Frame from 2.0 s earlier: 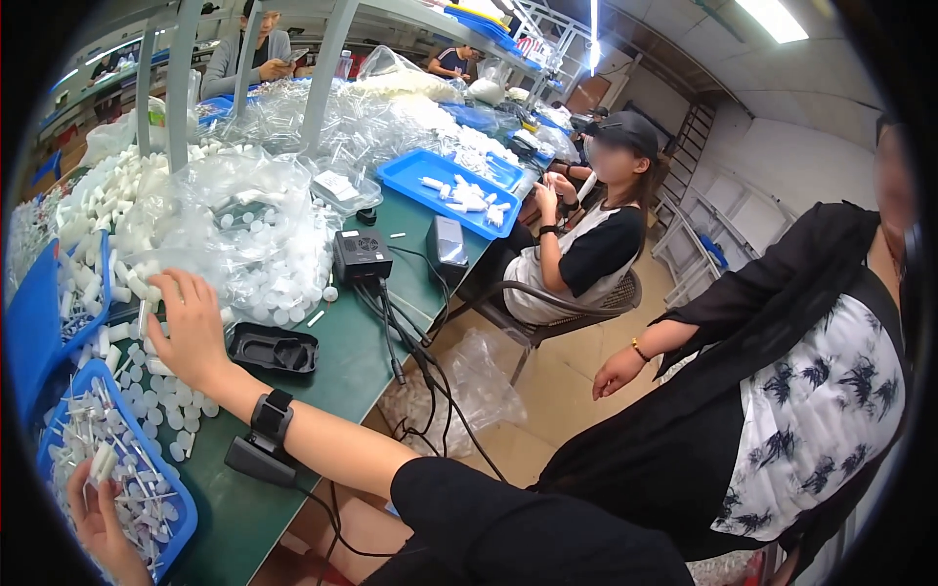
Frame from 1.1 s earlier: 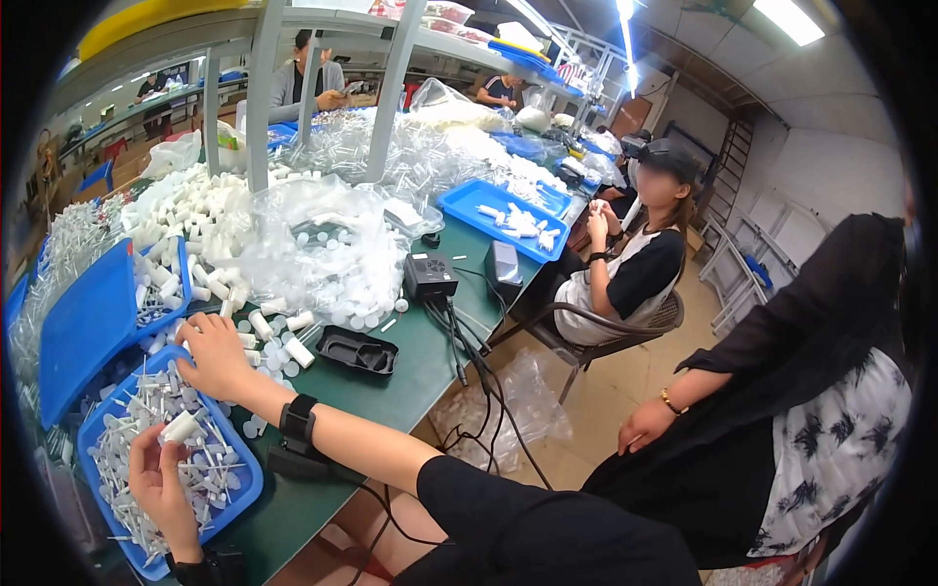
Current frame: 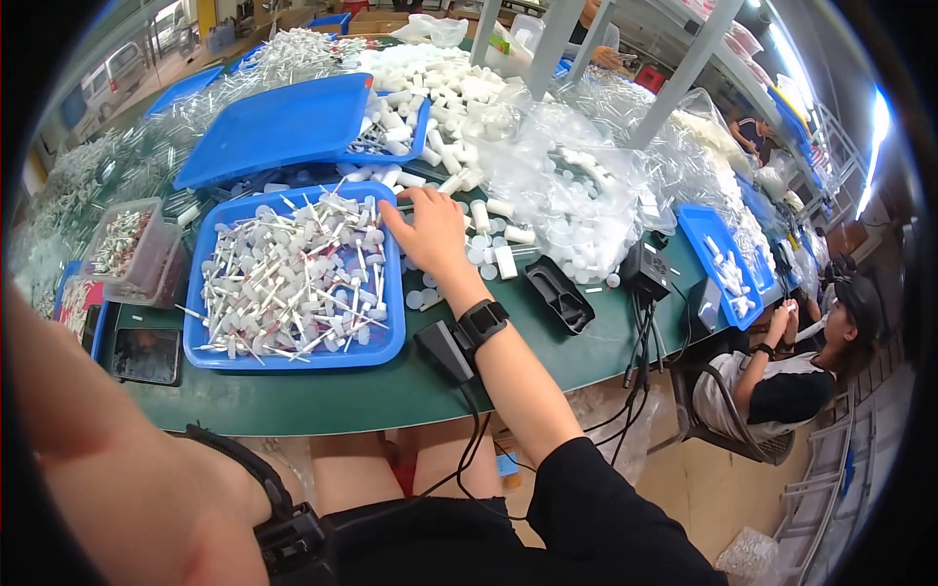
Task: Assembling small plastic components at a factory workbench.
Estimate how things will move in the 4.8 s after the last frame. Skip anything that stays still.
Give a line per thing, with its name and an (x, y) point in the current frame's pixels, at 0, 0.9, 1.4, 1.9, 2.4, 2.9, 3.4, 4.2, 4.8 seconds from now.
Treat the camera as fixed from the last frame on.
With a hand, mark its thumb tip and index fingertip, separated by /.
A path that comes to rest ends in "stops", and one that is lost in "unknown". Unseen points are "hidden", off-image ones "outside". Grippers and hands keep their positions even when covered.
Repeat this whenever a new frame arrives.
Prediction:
white plastic cylinder with translucent end cap: hidden hidden (110, 347) (389, 228) (369, 241) (371, 247) (389, 249) (394, 253) (404, 270)
clear plastic tube: hidden hidden hidden (441, 125) (438, 158) (434, 199) (431, 246) (436, 246) (431, 269)
left hand: (82, 500)/(80, 488) (71, 466)/(69, 474) (100, 286)/(137, 291) (362, 232)/(370, 220) (350, 252)/(353, 230) (355, 257)/(354, 238) (373, 262)/(372, 240) (382, 269)/(381, 248) (386, 280)/(387, 254)
right hand: (383, 209)/(401, 200) (428, 165)/(433, 180) (456, 136)/(463, 137) (447, 135)/(446, 134) (418, 245)/(400, 235) (406, 253)/(391, 237) (424, 261)/(417, 233) (424, 266)/(419, 232) (415, 287)/(405, 259)

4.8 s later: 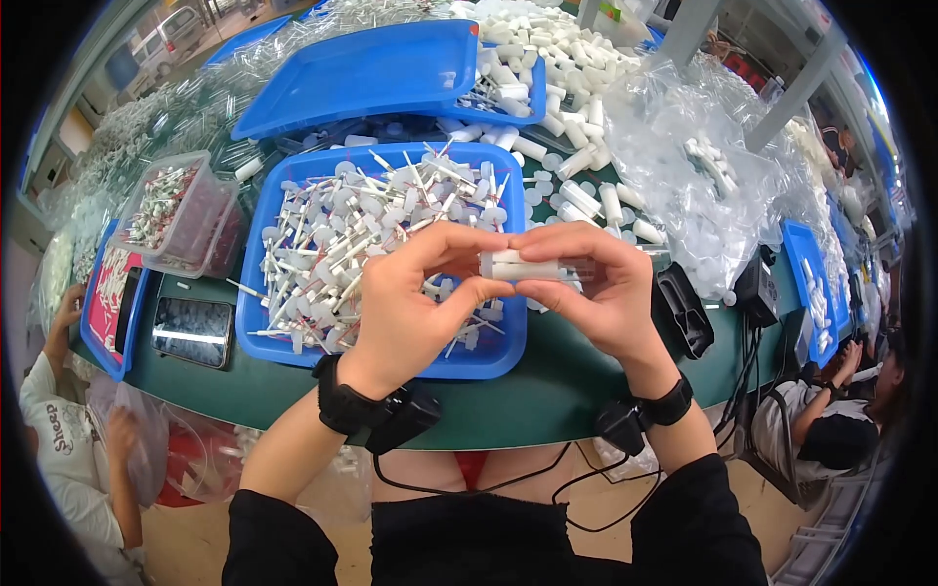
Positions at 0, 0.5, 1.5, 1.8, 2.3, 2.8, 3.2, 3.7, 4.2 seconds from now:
clear plastic tube: (557, 270) (556, 273) (546, 264) (548, 275) (543, 264) (541, 270) (539, 254) (545, 265) (542, 268)
left hand: (496, 277)/(499, 244) (489, 281)/(506, 247) (493, 275)/(497, 251) (485, 280)/(501, 267) (491, 278)/(492, 240) (494, 280)/(500, 254) (488, 268)/(488, 229) (485, 279)/(489, 245) (482, 281)/(489, 252)
right hand: (532, 291)/(525, 253) (537, 266)/(536, 250) (530, 273)/(528, 250) (522, 289)/(533, 266) (521, 275)/(529, 240) (514, 282)/(527, 250) (524, 272)/(521, 233) (527, 281)/(528, 240) (521, 284)/(526, 249)

